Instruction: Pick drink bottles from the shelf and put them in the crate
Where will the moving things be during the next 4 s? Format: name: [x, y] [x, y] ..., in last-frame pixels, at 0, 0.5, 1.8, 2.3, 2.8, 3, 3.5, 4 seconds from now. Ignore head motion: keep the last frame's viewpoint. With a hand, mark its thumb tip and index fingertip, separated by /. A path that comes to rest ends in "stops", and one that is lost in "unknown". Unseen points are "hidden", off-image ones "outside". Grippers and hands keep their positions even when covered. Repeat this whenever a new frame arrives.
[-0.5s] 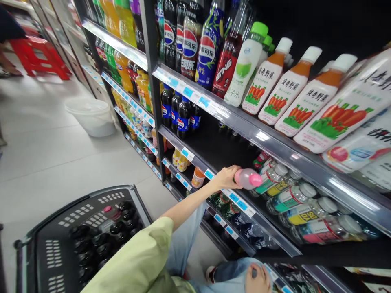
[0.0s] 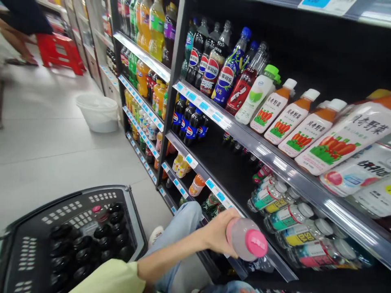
pink-capped bottle with pink and green label: [244, 238] [217, 285] outside outside outside outside outside outside
left hand: [242, 256]/[241, 227] outside outside outside outside outside outside outside

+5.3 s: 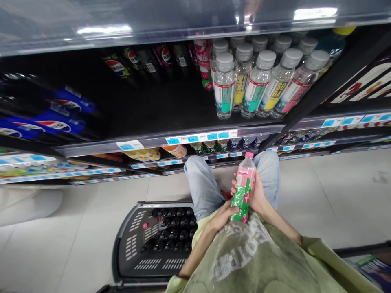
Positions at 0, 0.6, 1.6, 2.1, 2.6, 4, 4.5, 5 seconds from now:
pink-capped bottle with pink and green label: [243, 189] [245, 191] [244, 188] [236, 184] [241, 190] [241, 194] [225, 206] [206, 214]
right hand: [252, 167]/[236, 175] [251, 168]/[238, 177] [252, 166]/[236, 178] [242, 169]/[232, 174] [237, 171]/[233, 171] [238, 170]/[236, 165] [220, 208]/[215, 191] [225, 228]/[213, 213]

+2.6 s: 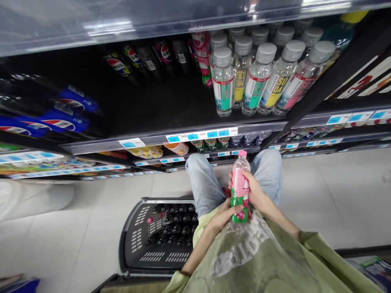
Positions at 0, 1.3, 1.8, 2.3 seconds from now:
pink-capped bottle with pink and green label: [240, 188] [241, 192] [224, 204] [205, 211]
left hand: [242, 204]/[244, 201] [242, 197]/[240, 191] [212, 175]/[208, 180] [182, 206]/[177, 212]
right hand: [237, 170]/[233, 169] [238, 168]/[236, 163] [219, 206]/[215, 189] [224, 225]/[213, 210]

